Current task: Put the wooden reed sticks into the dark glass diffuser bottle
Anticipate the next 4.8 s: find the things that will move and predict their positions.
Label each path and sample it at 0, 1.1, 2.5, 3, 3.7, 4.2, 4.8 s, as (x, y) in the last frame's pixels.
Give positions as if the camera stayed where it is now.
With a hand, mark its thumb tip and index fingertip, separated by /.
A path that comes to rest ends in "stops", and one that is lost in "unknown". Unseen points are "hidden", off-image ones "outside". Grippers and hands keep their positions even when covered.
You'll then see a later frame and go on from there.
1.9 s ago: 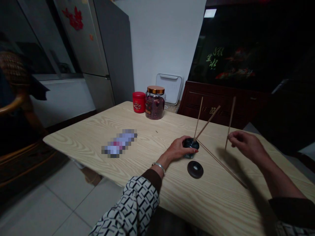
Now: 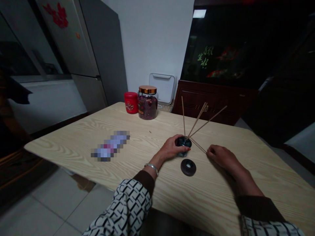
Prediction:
wooden reed stick: (204, 151) (238, 120) (204, 119) (204, 119) (204, 119) hidden hidden
wooden reed stick: hidden (211, 158) (206, 155) (207, 132) (220, 109) (195, 117) hidden
left hand: (189, 150)/(186, 138) (189, 150)/(186, 138) (189, 150)/(186, 138) (189, 150)/(186, 138) (189, 150)/(186, 137) (188, 150)/(186, 138) (187, 151)/(180, 133)
right hand: (209, 151)/(209, 153) (226, 129)/(227, 127) (214, 159)/(212, 159) (215, 147)/(214, 147) (205, 124)/(208, 123) (188, 137)/(190, 137) (183, 139)/(185, 135)

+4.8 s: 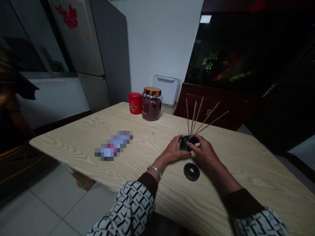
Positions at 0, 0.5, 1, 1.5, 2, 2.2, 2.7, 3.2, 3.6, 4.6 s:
dark glass diffuser bottle: (186, 144) (189, 134) (189, 134) (189, 134) (189, 134) (189, 134) (189, 140) (188, 145) stops
round dark lid: (191, 172) (191, 172) (191, 172) (191, 172) (191, 172) (191, 172) (191, 172) (191, 172) (191, 172) (196, 131)
bunch of wooden reed sticks: (198, 119) (199, 110) (199, 110) (199, 110) (199, 110) (199, 110) (200, 117) (237, 96) (217, 152) (221, 169)
left hand: (191, 155)/(184, 136) (187, 149)/(185, 142) (198, 115)/(199, 93) (196, 122)/(190, 90) (186, 125)/(184, 107) (182, 130)/(180, 123) (190, 149)/(187, 132) (195, 154)/(190, 140) stops
right hand: (188, 143)/(190, 139) (193, 138)/(195, 135) (254, 110)/(248, 86) (287, 127)/(284, 86) (239, 130)/(230, 112) (200, 133)/(202, 127) (187, 140)/(189, 133) (222, 106)/(219, 115) (218, 156)/(219, 156) (195, 132)/(202, 127)

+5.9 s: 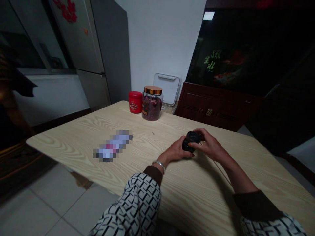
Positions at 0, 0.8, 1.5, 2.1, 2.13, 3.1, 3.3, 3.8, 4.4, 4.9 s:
dark glass diffuser bottle: (189, 146) (189, 146) (189, 145) (189, 146) (189, 146) (188, 146) (189, 146) (195, 153) stops
round dark lid: (193, 137) (193, 138) (193, 137) (193, 138) (193, 138) (193, 137) (193, 137) (199, 140) stops
left hand: (194, 157)/(191, 140) (194, 156)/(192, 140) (195, 157)/(192, 140) (195, 157)/(192, 139) (195, 157)/(192, 140) (194, 156)/(192, 140) (194, 157)/(191, 139) (197, 125)/(181, 140) (181, 103)/(181, 135) (178, 115)/(175, 131)
right hand: (190, 143)/(192, 132) (195, 142)/(194, 130) (193, 146)/(199, 127) (194, 142)/(201, 127) (195, 141)/(203, 127) (191, 141)/(193, 133) (192, 142)/(195, 133) (249, 130)/(238, 152) (299, 120)/(265, 152) (232, 128)/(221, 146)

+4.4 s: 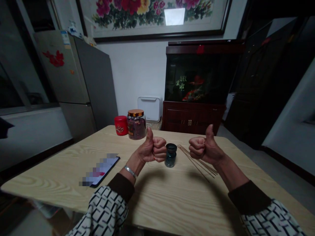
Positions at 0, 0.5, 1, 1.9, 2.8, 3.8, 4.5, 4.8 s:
round dark lid: (171, 147) (171, 147) (170, 146) (170, 147) (171, 146) (182, 181) stops
wooden reed stick: hidden hidden hidden hidden hidden hidden (191, 155) (183, 127)
left hand: (149, 124)/(154, 145) (152, 132)/(153, 144) (175, 160)/(173, 152) unknown
right hand: (211, 123)/(204, 146) (188, 134)/(188, 148) (164, 149)/(172, 146) (169, 153)/(166, 140) (169, 152)/(170, 145) (182, 181)/(184, 172) (194, 162)/(194, 162) (182, 140)/(183, 141)

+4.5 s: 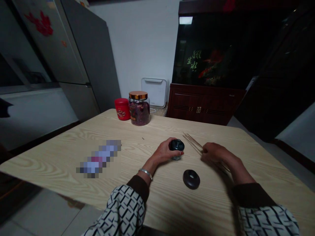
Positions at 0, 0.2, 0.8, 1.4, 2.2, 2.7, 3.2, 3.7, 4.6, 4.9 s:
wooden reed stick: (203, 147) (198, 114) (196, 115) (184, 122) stops
wooden reed stick: hidden hidden hidden hidden (200, 145) (210, 115) (200, 115) (188, 120) stops
right hand: (205, 155)/(205, 156) (195, 130)/(196, 132) (186, 130)/(187, 131) (184, 140)/(183, 140) (203, 153)/(202, 152) (205, 120)/(205, 121) (192, 125)/(193, 125) (190, 137)/(190, 138) (204, 148)/(205, 148) (204, 147)/(204, 148)

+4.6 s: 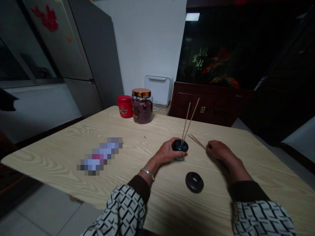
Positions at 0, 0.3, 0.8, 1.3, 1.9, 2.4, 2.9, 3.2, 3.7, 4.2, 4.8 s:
wooden reed stick: (206, 149) (206, 149) (220, 117) (211, 114) (191, 120) stops
wooden reed stick: hidden hidden hidden hidden hidden (205, 150) (211, 135) (216, 120) (206, 119) (196, 123) (196, 124)
right hand: (208, 150)/(208, 150) (208, 149)/(208, 150) (217, 121)/(218, 122) (202, 122)/(205, 123) (195, 136)/(196, 138) (208, 151)/(208, 151) unknown

